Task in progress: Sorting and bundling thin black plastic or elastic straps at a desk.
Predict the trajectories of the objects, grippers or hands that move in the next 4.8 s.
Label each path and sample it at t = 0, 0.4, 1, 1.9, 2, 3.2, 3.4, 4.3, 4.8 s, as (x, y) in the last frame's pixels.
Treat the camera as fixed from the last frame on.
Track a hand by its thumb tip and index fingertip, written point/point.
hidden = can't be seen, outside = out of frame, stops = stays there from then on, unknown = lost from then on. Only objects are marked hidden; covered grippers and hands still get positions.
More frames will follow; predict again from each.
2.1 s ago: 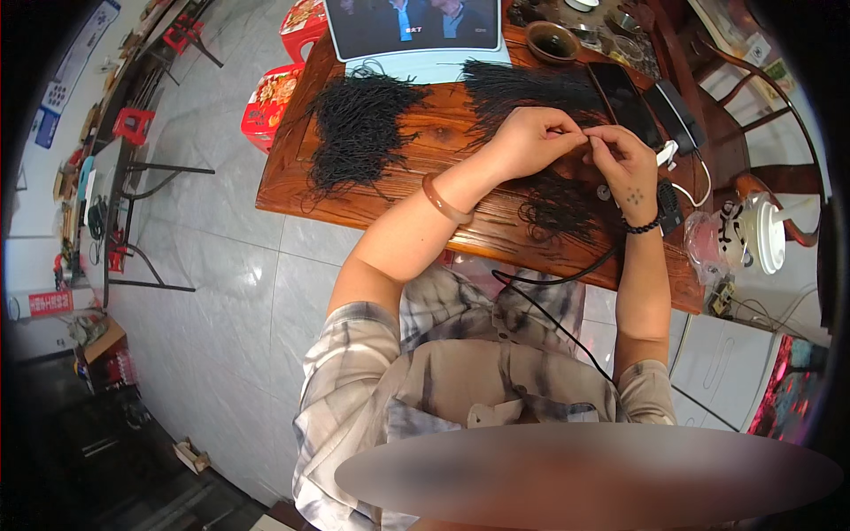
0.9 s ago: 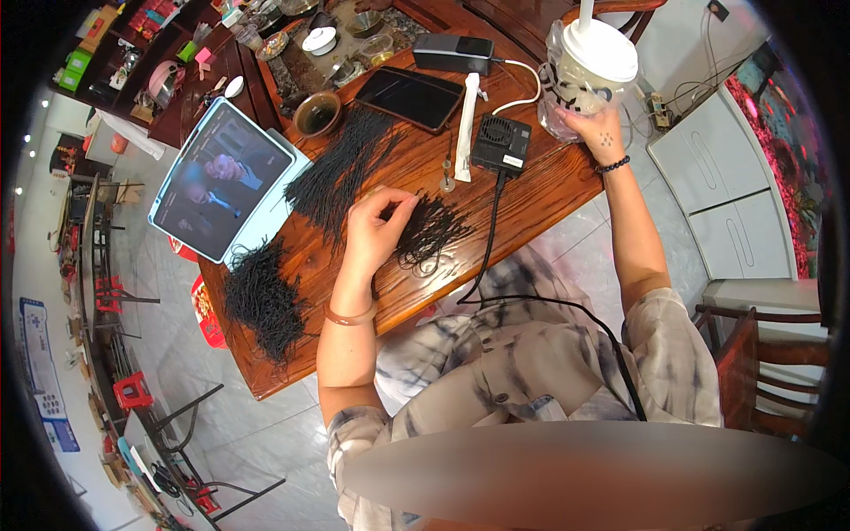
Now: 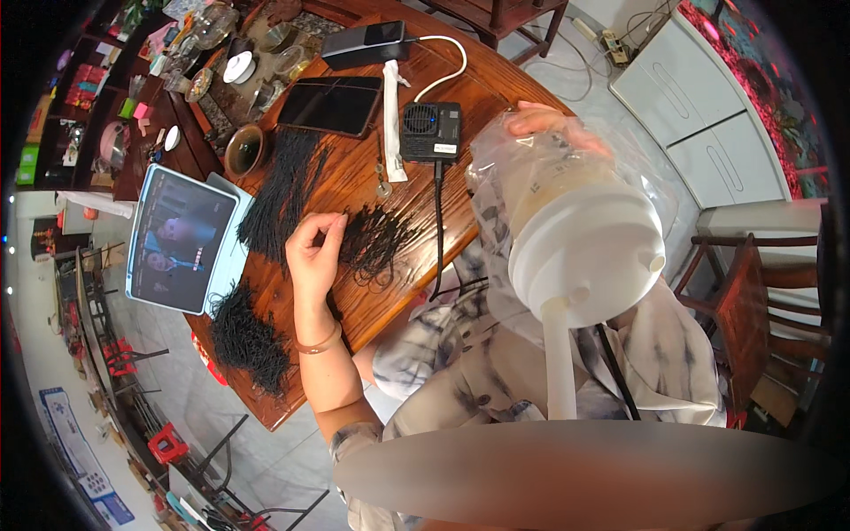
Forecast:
lidded drink cup with straw in clear plastic bag: (568, 226) (588, 244) (588, 235) (602, 104) (602, 104) (544, 201) (529, 235) (521, 282) (540, 262)
left hand: (345, 220)/(342, 220) (349, 221)/(346, 219) (349, 220)/(346, 218) (357, 205)/(354, 201) (357, 205)/(355, 201) (341, 218)/(339, 216) (335, 207)/(335, 203) stops
right hand: (566, 162)/(533, 140) (560, 200)/(584, 147) (563, 188)/(542, 155) (574, 150)/(589, 96) (570, 153)/(587, 97) (621, 156)/(574, 121) (595, 194)/(541, 143) (525, 238)/(495, 189) (492, 197)/(491, 150)

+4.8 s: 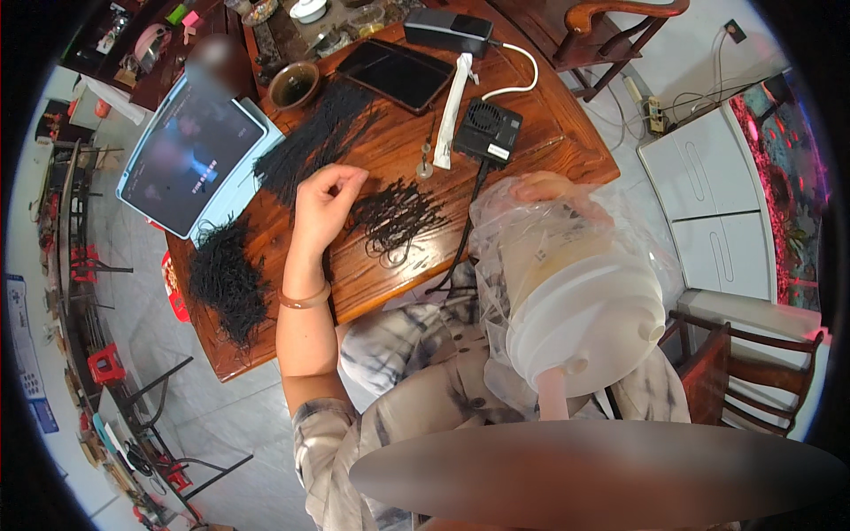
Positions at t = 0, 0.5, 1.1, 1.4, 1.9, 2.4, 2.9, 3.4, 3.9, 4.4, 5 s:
lidded drink cup with straw in clear plastic bag: (568, 276) (618, 209) (602, 95) (581, 75) stops
left hand: (361, 176)/(360, 176) (366, 172)/(363, 169) (358, 173)/(359, 171) (355, 171)/(356, 169) (287, 146)/(292, 142) (265, 149)/(264, 141) (367, 168)/(363, 166) (345, 154)/(333, 142) (339, 151)/(338, 143) (327, 149)/(325, 142) (345, 155)/(341, 144)
right hand: (528, 208)/(542, 165) (555, 164)/(571, 132) (572, 123)/(590, 101) (550, 109)/(571, 84) (542, 192)/(555, 170) (373, 131)/(366, 121) (374, 124)/(370, 120) (367, 123)/(369, 120) (356, 140)/(351, 133) (375, 116)/(379, 113) (355, 140)/(356, 133)

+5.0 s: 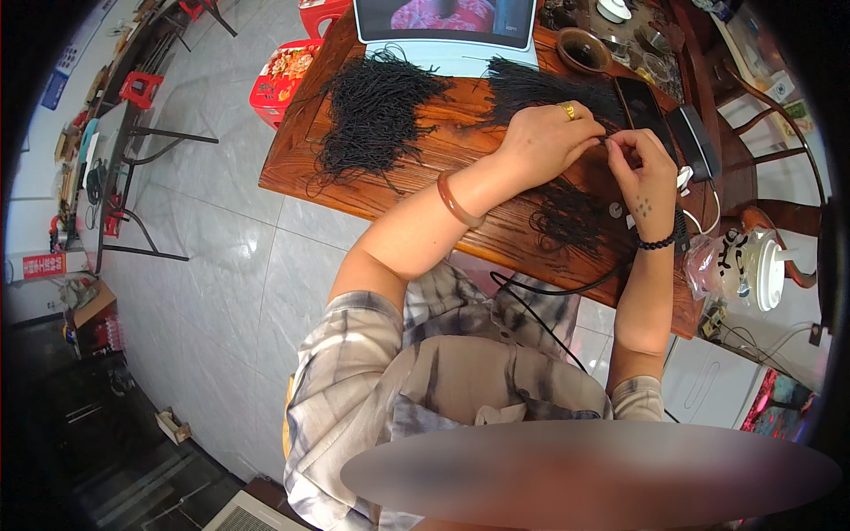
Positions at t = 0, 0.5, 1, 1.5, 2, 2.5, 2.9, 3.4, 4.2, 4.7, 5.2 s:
thin black cord: (606, 138) (615, 144) (575, 90) (599, 94) (595, 134) (596, 133) (602, 134) (607, 135) (595, 143) (604, 135) (595, 147)
left hand: (594, 143)/(597, 133) (603, 142)/(609, 139) (526, 47)/(535, 43) (533, 56)/(541, 54) (585, 137)/(588, 131) (587, 139)/(588, 132) (593, 142)/(594, 133) (598, 140)/(601, 138) (586, 143)/(587, 135) (590, 131)/(588, 124) (582, 144)/(586, 141)
right hand: (612, 145)/(617, 141) (577, 171)/(593, 108) (614, 135)/(607, 126) (653, 126)/(652, 118) (604, 137)/(603, 129) (604, 137)/(604, 128) (609, 138)/(608, 129) (616, 140)/(614, 130) (604, 149)/(607, 142) (621, 141)/(609, 141) (597, 149)/(603, 146)

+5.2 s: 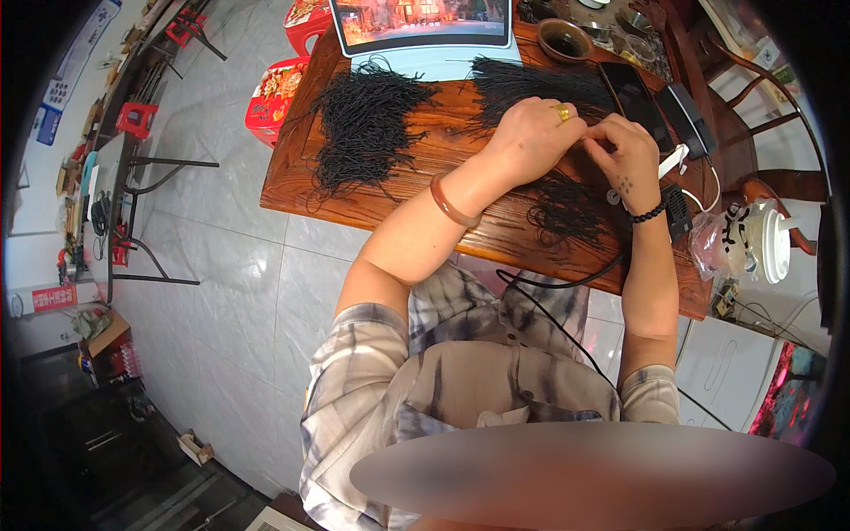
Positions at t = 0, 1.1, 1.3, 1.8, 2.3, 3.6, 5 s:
thin black cord: (586, 134) (589, 117) (582, 120) (596, 131) (586, 126) (587, 121) (588, 135)
right hand: (589, 136)/(594, 132) (610, 113)/(596, 107) (593, 121)/(587, 107) (615, 126)/(609, 126) (598, 131)/(596, 117) (599, 125)/(598, 118) (599, 131)/(599, 124)

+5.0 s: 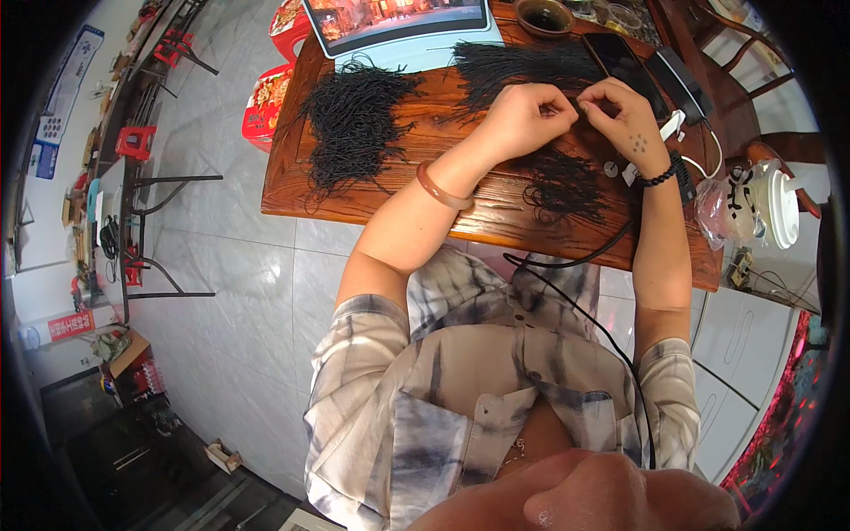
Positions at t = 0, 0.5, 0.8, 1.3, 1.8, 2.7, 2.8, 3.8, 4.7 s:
thin black cord: (578, 109) (586, 161) hidden hidden hidden hidden hidden hidden hidden
thin black cord: hidden hidden (574, 96) (573, 95) (573, 84) (569, 75) (571, 79) (580, 99) (573, 100)
left hand: (571, 118)/(567, 112) (585, 152)/(584, 142) (567, 106)/(572, 78) (566, 101)/(568, 80) (561, 79)/(571, 74) (542, 70)/(546, 67) (552, 81)/(555, 77) (576, 100)/(585, 98) (566, 104)/(564, 97)
right hand: (589, 103)/(588, 97) (594, 104)/(595, 101) (585, 100)/(588, 96) (579, 99)/(582, 90) (564, 114)/(561, 77) (602, 84)/(596, 72) (591, 88)/(585, 75) (590, 101)/(582, 94) (582, 106)/(582, 95)

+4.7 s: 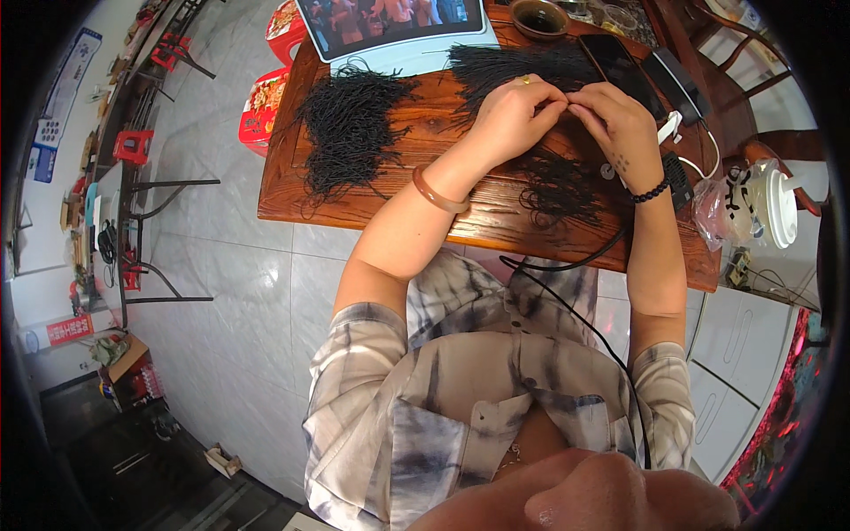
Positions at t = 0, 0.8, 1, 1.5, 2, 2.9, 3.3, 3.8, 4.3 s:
thin black cord: (568, 102) (577, 99) (567, 95) (574, 111) (572, 98) (579, 102) (588, 103) (578, 106) (578, 98)
left hand: (561, 106)/(559, 99) (567, 102)/(563, 96) (563, 104)/(561, 98) (567, 111)/(566, 106) (564, 101)/(561, 94) (569, 103)/(568, 103) (567, 112)/(562, 113) (573, 109)/(577, 109) (571, 103)/(571, 103)
right hand: (577, 108)/(578, 97) (589, 97)/(576, 92) (577, 97)/(572, 87) (578, 112)/(585, 105) (582, 96)/(570, 96) (587, 100)/(580, 93) (611, 88)/(600, 84) (582, 108)/(576, 96) (587, 101)/(583, 91)

